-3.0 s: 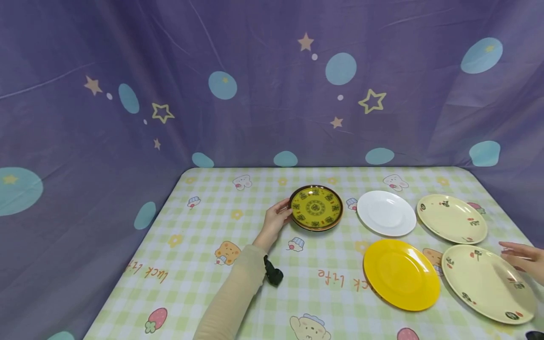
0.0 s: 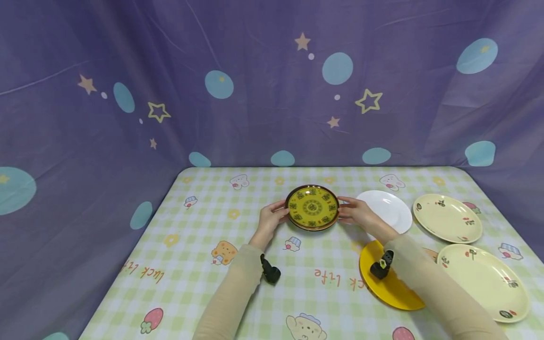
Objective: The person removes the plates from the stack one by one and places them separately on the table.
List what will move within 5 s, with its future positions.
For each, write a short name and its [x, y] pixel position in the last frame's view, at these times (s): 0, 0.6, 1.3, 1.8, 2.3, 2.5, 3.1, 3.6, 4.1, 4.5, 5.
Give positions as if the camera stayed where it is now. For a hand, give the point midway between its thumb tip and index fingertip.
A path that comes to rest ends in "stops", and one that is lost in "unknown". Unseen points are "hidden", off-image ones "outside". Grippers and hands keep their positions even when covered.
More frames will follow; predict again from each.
olive patterned plate with dark rim: [312, 207] [312, 207] [311, 207] [309, 207] [305, 207] [304, 207] [297, 204] [285, 202] [274, 203] [265, 202] [257, 204]
left hand: [282, 205] [281, 206] [281, 206] [278, 206] [274, 204] [273, 203] [266, 203] [253, 202] [242, 203] [234, 204] [226, 205]

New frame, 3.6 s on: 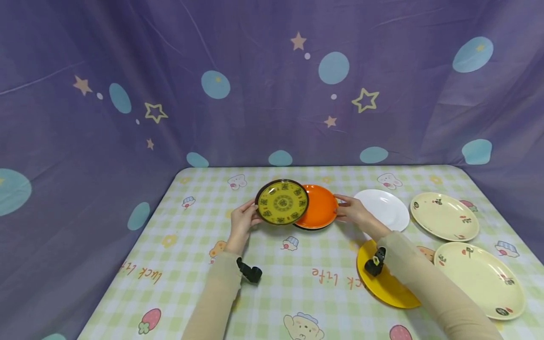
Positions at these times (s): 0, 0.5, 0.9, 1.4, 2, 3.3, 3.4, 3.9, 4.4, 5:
olive patterned plate with dark rim: [282, 202] [271, 203] [263, 202] [255, 204] stops
left hand: [251, 202] [240, 203] [231, 204] [224, 205] [224, 207] [226, 207] [226, 207] [224, 205] [234, 198] [255, 200]

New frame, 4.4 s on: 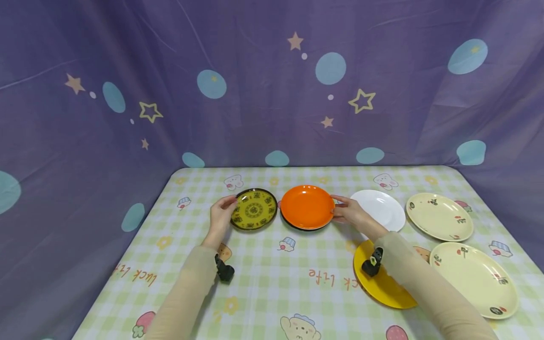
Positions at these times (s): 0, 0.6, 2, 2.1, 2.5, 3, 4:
left hand: [230, 199] [251, 201] [274, 203] stops

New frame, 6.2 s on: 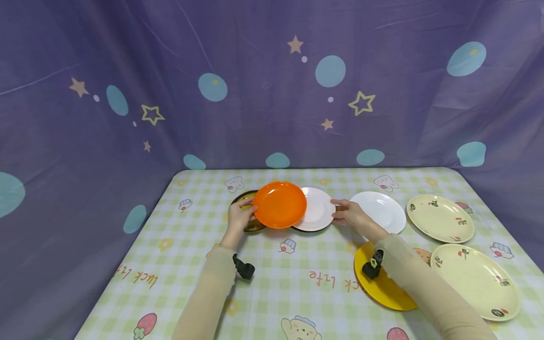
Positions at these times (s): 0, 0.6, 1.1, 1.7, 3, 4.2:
orange plate: [280, 205] [265, 204] [250, 202] [233, 202] [203, 207] [201, 211]
left hand: [250, 203] [235, 203] [221, 204] [204, 207] [175, 217] [173, 220]

